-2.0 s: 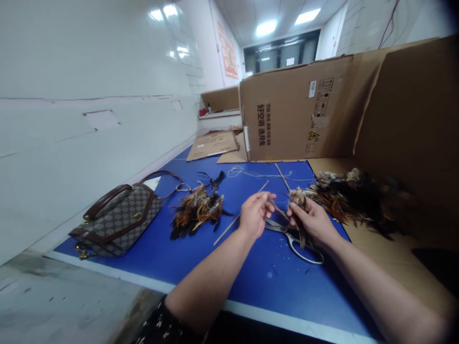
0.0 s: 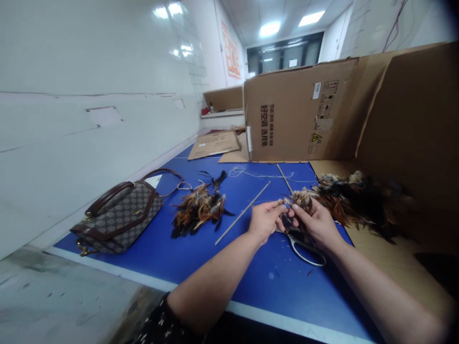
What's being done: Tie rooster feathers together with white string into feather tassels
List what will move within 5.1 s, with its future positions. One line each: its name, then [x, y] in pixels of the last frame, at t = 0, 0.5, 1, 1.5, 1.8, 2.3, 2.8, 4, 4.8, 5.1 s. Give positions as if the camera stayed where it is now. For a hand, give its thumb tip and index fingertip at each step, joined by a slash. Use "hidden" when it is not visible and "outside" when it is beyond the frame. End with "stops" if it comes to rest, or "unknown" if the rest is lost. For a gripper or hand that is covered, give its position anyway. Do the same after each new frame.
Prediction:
thick rooster feather bundle: [303, 205] [297, 208] [293, 210] [307, 202] [312, 200] [298, 206] [291, 212] [317, 199] [324, 204] [324, 204]
left hand: [288, 205]/[288, 207] [284, 201]/[286, 205] [285, 202]/[285, 207] [276, 200]/[276, 198] [287, 203]/[288, 210] [289, 206]/[291, 212] [286, 204]/[287, 206] [283, 202]/[281, 207] [290, 207]/[288, 206] [282, 201]/[285, 207]
right hand: [293, 206]/[294, 205] [288, 209]/[288, 206] [285, 212]/[285, 211] [299, 200]/[301, 204] [303, 199]/[305, 204] [292, 205]/[293, 207] [283, 213]/[286, 217] [310, 201]/[313, 205] [293, 205]/[292, 215] [291, 206]/[291, 215]

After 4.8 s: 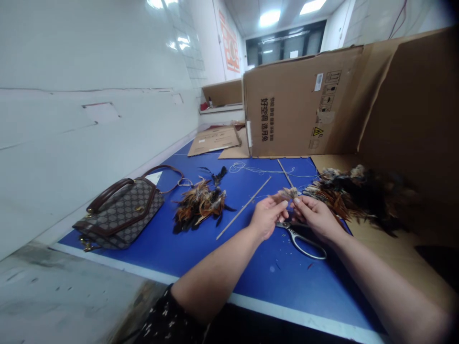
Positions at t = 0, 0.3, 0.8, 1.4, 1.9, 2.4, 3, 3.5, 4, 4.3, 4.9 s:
small brown feather bunch: [288, 198] [287, 198] [284, 202] [286, 201] [285, 201] [285, 205] [283, 211] [286, 223] stops
left hand: [291, 202]/[289, 201] [283, 196]/[286, 202] [291, 212]/[286, 223] [289, 202]/[285, 203] [281, 196]/[277, 196] [284, 197]/[285, 197] [284, 197]/[288, 202] [293, 207]/[292, 217] stops
right hand: [294, 200]/[293, 209] [292, 200]/[292, 210] [286, 206]/[284, 211] [289, 203]/[288, 211] [288, 203]/[289, 214] [285, 207]/[287, 217] [290, 207]/[290, 213] [294, 209]/[282, 201] [291, 212]/[281, 203] [295, 211]/[284, 199] [292, 212]/[282, 203]

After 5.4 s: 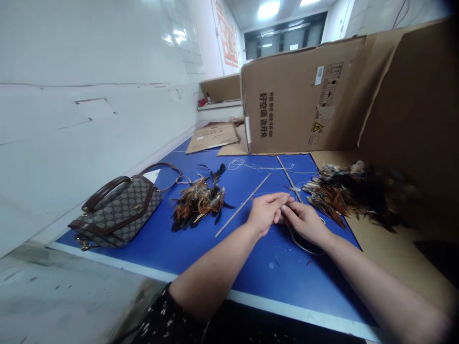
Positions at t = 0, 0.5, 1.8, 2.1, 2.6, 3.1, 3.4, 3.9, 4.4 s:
small brown feather bunch: [285, 208] [292, 198] [291, 198] [291, 198] [291, 197] [289, 214] [287, 217] [285, 219] [278, 213]
left hand: [287, 195]/[289, 195] [290, 199]/[294, 199] [286, 197]/[285, 199] [284, 193]/[283, 196] [287, 195]/[291, 203] [289, 201]/[291, 204] [292, 205]/[294, 212] [294, 206]/[291, 212] [289, 199]/[287, 202]
right hand: [281, 207]/[277, 216] [292, 203]/[294, 215] [293, 202]/[294, 217] [292, 202]/[292, 216] [292, 202]/[292, 214] [289, 210]/[291, 224] [296, 204]/[289, 192] [293, 207]/[284, 200] [310, 194]/[303, 190]

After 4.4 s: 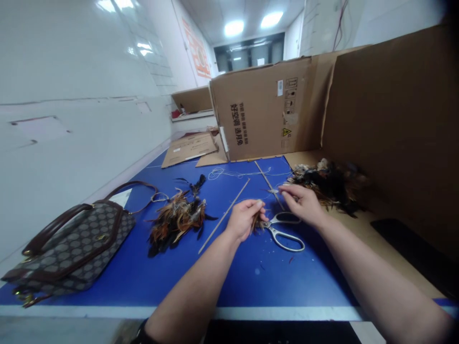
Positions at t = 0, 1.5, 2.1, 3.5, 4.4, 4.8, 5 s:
small brown feather bunch: [257, 218] [251, 222] [247, 210] [261, 223] [259, 234] [259, 236] [257, 241]
left hand: [264, 203]/[264, 206] [252, 194]/[249, 202] [249, 194]/[250, 197] [268, 208]/[269, 215] [273, 221]/[273, 228] [272, 225]/[271, 232] [273, 231]/[271, 239]
right hand: [283, 195]/[277, 192] [305, 184]/[307, 182] [277, 189]/[279, 191] [268, 205]/[263, 203] [269, 214]/[261, 212] [271, 218]/[261, 214] [272, 226]/[263, 224]

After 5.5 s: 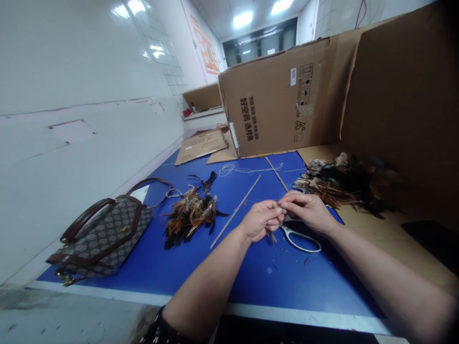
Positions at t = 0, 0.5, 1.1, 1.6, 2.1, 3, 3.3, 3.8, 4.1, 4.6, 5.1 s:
small brown feather bunch: [273, 222] [270, 220] [269, 216] [271, 213] [275, 210] [272, 212] [276, 215] [276, 218] [266, 212] [272, 218] [256, 198]
thin white string: hidden hidden [292, 200] [287, 199] [281, 203] [281, 202] [281, 202] [282, 203] [285, 206] [274, 200] [279, 202]
left hand: [284, 209]/[282, 213] [280, 204]/[279, 210] [275, 198]/[276, 203] [275, 197]/[276, 200] [275, 198]/[277, 196] [276, 198]/[276, 202] [282, 203]/[283, 206] [285, 208]/[285, 214] [274, 198]/[276, 201] [280, 203]/[280, 208] [251, 185]/[252, 186]
right hand: [284, 205]/[280, 206] [283, 207]/[273, 201] [306, 202]/[305, 204] [295, 195]/[295, 200] [280, 204]/[283, 209] [283, 201]/[283, 200] [284, 203]/[281, 204] [285, 202]/[283, 204] [297, 189]/[294, 201] [283, 209]/[271, 198] [292, 193]/[287, 189]

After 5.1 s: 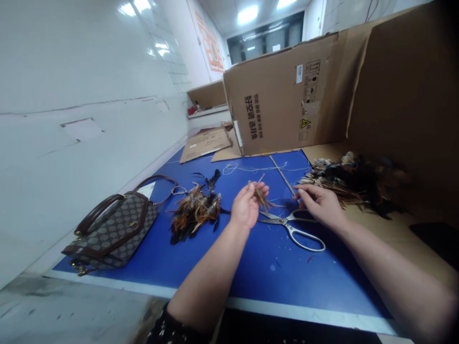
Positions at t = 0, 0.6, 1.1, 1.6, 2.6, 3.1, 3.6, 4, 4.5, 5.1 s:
small brown feather bunch: [260, 196] [243, 193] [241, 195] [242, 195] [276, 203] [276, 206] [279, 213] [275, 214] [277, 212] [274, 206]
silver metal scissors: [289, 224] [289, 224] [291, 229] [330, 236] [336, 232] stops
thin white string: [283, 201] [273, 204] [266, 202] [264, 202] [284, 201] [284, 207] [288, 204] [283, 206] [286, 201] [283, 203]
left hand: [256, 183]/[256, 185] [239, 176]/[239, 180] [235, 179]/[235, 182] [238, 180]/[240, 182] [277, 197]/[281, 199] [280, 203]/[282, 210] [287, 207]/[290, 211] [282, 200]/[281, 208] [285, 202]/[281, 199] [279, 198]/[274, 193]
right hand: [296, 192]/[292, 188] [292, 206]/[294, 206] [305, 236]/[296, 228] [323, 217]/[322, 216] [289, 202]/[288, 204] [287, 210]/[286, 211] [288, 203]/[290, 206] [284, 211]/[285, 214] [287, 203]/[288, 204] [285, 208]/[285, 211]

